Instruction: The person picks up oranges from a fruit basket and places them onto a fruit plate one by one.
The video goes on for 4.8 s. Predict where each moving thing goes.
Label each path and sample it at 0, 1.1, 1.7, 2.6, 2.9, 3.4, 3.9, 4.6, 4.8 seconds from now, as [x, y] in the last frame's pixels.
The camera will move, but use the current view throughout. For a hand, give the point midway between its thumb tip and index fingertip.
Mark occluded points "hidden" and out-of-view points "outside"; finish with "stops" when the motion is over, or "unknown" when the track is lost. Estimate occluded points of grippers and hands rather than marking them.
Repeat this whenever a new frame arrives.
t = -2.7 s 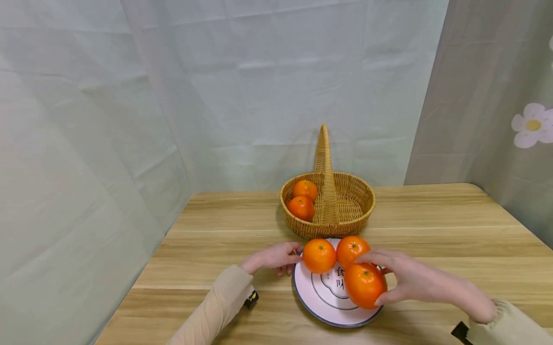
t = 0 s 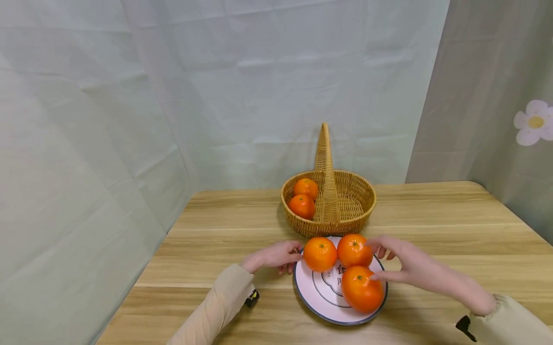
left hand: [294, 260] [294, 259] [294, 259] [294, 260] [294, 259] [292, 257] [282, 239] [280, 212] [281, 206]
right hand: [361, 265] [368, 256] [367, 259] [364, 264] stops

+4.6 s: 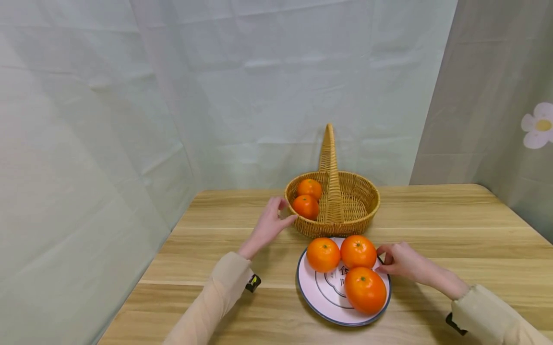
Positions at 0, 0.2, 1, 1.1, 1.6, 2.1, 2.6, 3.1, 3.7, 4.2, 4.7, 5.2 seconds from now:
orange: [305, 208] [305, 208] [305, 208] [305, 208] [305, 208] [305, 208] [305, 208] [305, 208] [307, 207] [310, 205] [312, 199] [312, 195]
left hand: [283, 212] [285, 206] [291, 199] [293, 199] [297, 200] [299, 200] [300, 200] [301, 201] [306, 204] [308, 204] [309, 195] [307, 194]

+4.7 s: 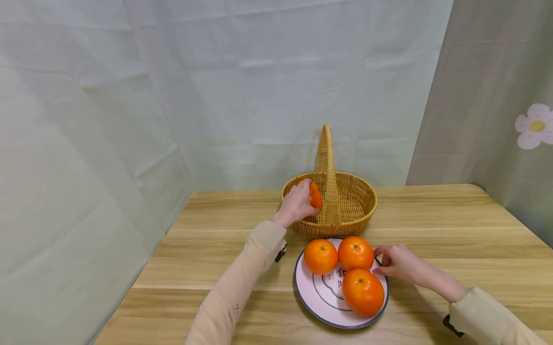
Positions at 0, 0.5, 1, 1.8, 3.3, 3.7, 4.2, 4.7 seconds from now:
orange: [309, 200] [309, 197] [305, 195] [304, 198] [308, 225] [314, 238] [320, 257] [323, 274]
left hand: [306, 196] [304, 195] [301, 193] [298, 196] [303, 225] [310, 238] [317, 256] [321, 273]

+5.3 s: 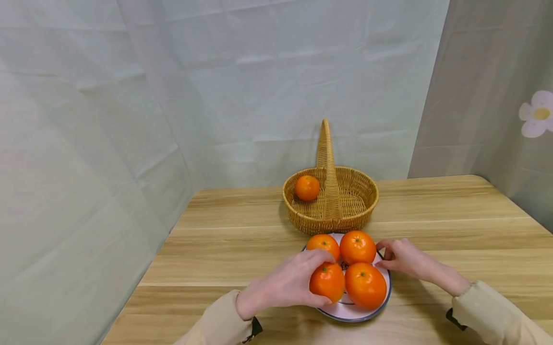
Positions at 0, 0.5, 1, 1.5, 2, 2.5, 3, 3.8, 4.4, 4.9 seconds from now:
left hand: [323, 285] [326, 289] [326, 290] [327, 290] [328, 286] [319, 258] [301, 224] [294, 195] [294, 186] [292, 183]

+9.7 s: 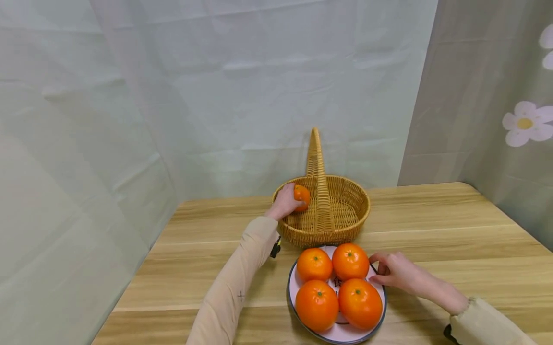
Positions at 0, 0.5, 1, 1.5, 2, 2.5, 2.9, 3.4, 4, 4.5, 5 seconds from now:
orange: [299, 198] [300, 201] [301, 203] [299, 201] [298, 198] [296, 196] [293, 196] [292, 197] [291, 199] [288, 201] [290, 209]
left hand: [291, 193] [292, 194] [294, 198] [291, 197] [289, 194] [288, 192] [284, 192] [282, 193] [281, 195] [279, 196] [281, 205]

